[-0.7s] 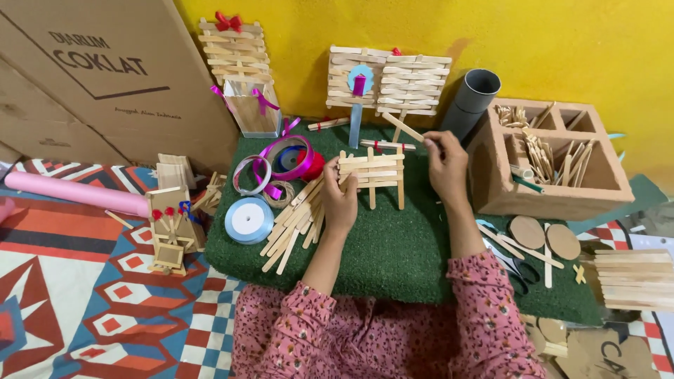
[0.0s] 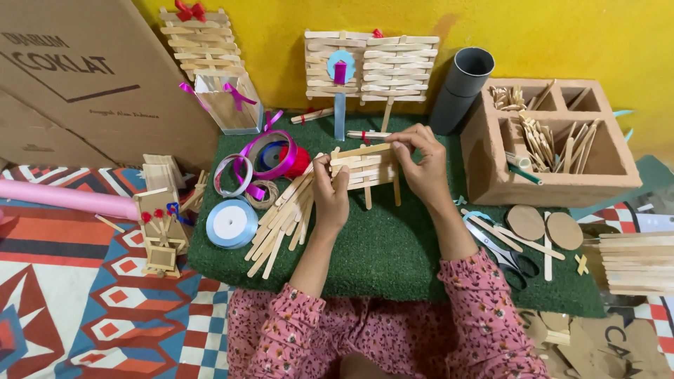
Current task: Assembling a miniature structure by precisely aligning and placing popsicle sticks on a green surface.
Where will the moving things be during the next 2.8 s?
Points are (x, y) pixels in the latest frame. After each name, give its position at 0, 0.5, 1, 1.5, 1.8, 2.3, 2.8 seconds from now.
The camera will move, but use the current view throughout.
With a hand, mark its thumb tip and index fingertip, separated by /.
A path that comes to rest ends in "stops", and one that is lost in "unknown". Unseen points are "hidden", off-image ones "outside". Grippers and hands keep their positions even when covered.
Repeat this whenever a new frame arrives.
left hand: (344, 167)/(337, 159) (345, 164)/(336, 149) (341, 163)/(336, 151) (336, 163)/(341, 165) (339, 163)/(341, 171) (337, 164)/(338, 175) (336, 164)/(337, 176)
right hand: (393, 142)/(384, 139) (391, 142)/(381, 141) (386, 146)/(379, 142) (381, 151)/(378, 146) stops

